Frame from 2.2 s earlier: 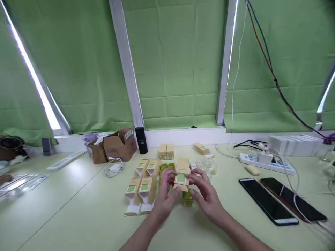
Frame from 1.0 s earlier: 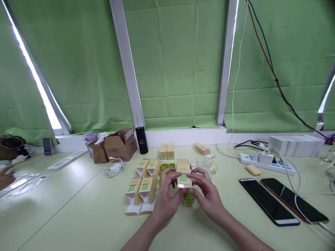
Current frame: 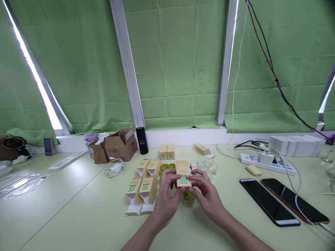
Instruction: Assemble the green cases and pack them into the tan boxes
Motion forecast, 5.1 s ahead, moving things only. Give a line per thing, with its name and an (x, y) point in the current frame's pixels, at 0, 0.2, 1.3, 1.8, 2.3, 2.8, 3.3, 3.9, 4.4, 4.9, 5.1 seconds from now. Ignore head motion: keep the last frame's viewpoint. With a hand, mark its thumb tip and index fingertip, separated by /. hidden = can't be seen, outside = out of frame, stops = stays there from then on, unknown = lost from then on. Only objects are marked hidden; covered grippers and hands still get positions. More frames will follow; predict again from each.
tan box with green label: (183, 174) (183, 175) (174, 171) (175, 175) (183, 188) (182, 188) (182, 190) (183, 193) (181, 192) (181, 193) (183, 195)
assembled green and clear case: (188, 199) (188, 199) (188, 199) (190, 194) (196, 189) (196, 189) (196, 189) (196, 189) (196, 188) (199, 179) (197, 172)
left hand: (182, 186)/(180, 179) (178, 183)/(180, 174) (180, 180)/(171, 170) (176, 183)/(170, 172) (179, 195)/(175, 174) (178, 182)/(180, 177) (177, 182)/(178, 173) (177, 180)/(177, 174) (176, 180)/(176, 174) (170, 187)/(176, 175) (172, 188)/(177, 175)
right hand: (191, 187)/(187, 179) (193, 186)/(187, 175) (190, 211)/(181, 181) (195, 201)/(189, 191) (200, 194)/(197, 187) (200, 195)/(196, 187) (200, 195)/(197, 187) (201, 194)/(196, 187) (201, 194)/(196, 187) (199, 182)/(198, 175) (202, 176)/(201, 166)

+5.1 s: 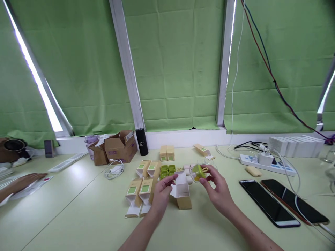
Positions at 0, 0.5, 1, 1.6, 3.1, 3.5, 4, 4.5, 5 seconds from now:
tan box with green label: (183, 196) (187, 199) (187, 201) (186, 202) (187, 201) stops
assembled green and clear case: (197, 173) (192, 177) (189, 187) (186, 193) (186, 195) stops
left hand: (172, 189)/(177, 176) (176, 191)/(181, 178) (175, 193)/(181, 177) (175, 194)/(181, 177) (176, 193)/(182, 177) (176, 193)/(182, 177) (175, 192)/(181, 177) (179, 191)/(182, 177) (184, 188)/(181, 180)
right hand: (202, 177)/(200, 167) (198, 182)/(194, 171) (195, 193)/(189, 182) (192, 199)/(187, 192) (190, 189)/(187, 195) (192, 188)/(187, 192) (196, 180)/(195, 180) (196, 184)/(195, 180) (198, 188)/(196, 178)

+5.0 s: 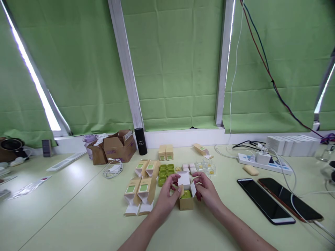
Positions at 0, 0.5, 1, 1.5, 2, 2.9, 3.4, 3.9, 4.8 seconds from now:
left hand: (182, 187)/(180, 179) (182, 189)/(180, 179) (181, 190)/(180, 179) (182, 188)/(177, 178) (182, 188)/(181, 184) (176, 187)/(176, 188) (179, 195)/(180, 198) (179, 197)/(181, 200) (174, 189)/(179, 183)
right hand: (196, 187)/(194, 177) (194, 187)/(193, 177) (187, 187)/(189, 178) (187, 189)/(189, 179) (187, 189)/(188, 179) (192, 194)/(192, 196) (193, 197)/(192, 199) (194, 199)/(195, 202) (197, 200)/(189, 186)

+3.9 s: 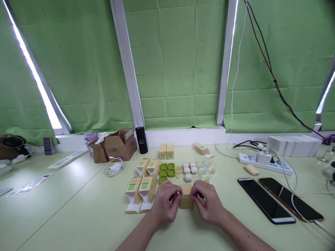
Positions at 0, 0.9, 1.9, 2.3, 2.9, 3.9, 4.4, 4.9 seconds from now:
tan box with green label: (186, 197) (186, 196) (186, 190) (187, 190) (187, 189) (180, 153) (180, 151) (179, 150)
left hand: (180, 196)/(182, 198) (175, 188)/(180, 182) (174, 187)/(178, 186) (173, 188)/(178, 191) (183, 193)/(185, 178) (177, 157)/(182, 147) (179, 160)/(183, 152) (185, 164)/(185, 158)
right hand: (195, 198)/(196, 200) (198, 199)/(190, 185) (198, 189)/(191, 178) (201, 189)/(193, 179) (201, 197)/(192, 187) (196, 195)/(191, 185) (195, 197)/(190, 185) (195, 198)/(190, 186)

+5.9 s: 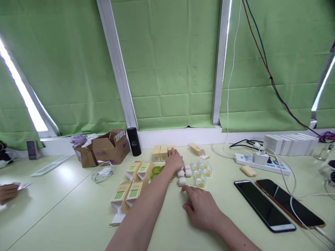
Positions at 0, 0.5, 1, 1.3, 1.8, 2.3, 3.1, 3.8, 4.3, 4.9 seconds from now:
green square case lid: (153, 186) (153, 186) (153, 186) (153, 186) (153, 186) (153, 186) (169, 192) (178, 192) stops
left hand: (181, 157)/(177, 150) (182, 156)/(176, 148) (184, 159)/(182, 151) (181, 181)/(185, 177) (150, 187)/(156, 185) (149, 193)/(152, 194) (163, 196)/(168, 203) (169, 197)/(175, 185) (168, 195)/(174, 185) (172, 193)/(174, 190)
right hand: (188, 207)/(183, 192) (187, 208)/(183, 193) (188, 208)/(183, 194) (188, 207)/(184, 198) (188, 206)/(183, 200) (188, 206)/(183, 201) (188, 201)/(181, 192) (184, 199)/(181, 183) (182, 197)/(180, 182) (182, 200)/(178, 183)

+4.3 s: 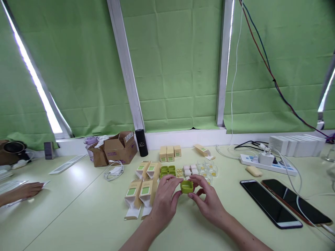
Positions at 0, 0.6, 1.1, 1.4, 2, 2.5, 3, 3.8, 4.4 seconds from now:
green square case lid: (187, 187) (186, 186) (186, 186) (188, 188) (185, 192) (169, 177) (171, 179) (175, 183) (178, 186)
small yellow ring pin: (178, 179) (178, 179) (178, 179) (178, 179) (178, 179) (178, 179) (181, 182) (189, 187) (194, 180)
left hand: (178, 190)/(183, 181) (182, 188)/(183, 186) (179, 190)/(182, 192) (180, 194)/(182, 188) (182, 198)/(186, 187) (173, 183)/(166, 172) (175, 185)/(167, 174) (178, 190)/(172, 177) (179, 195)/(176, 181)
right hand: (191, 192)/(189, 179) (191, 195)/(186, 179) (189, 194)/(188, 181) (190, 192)/(187, 184) (188, 193)/(185, 186) (189, 195)/(181, 188) (182, 186)/(179, 185) (189, 184)/(188, 183) (196, 175)/(195, 184)

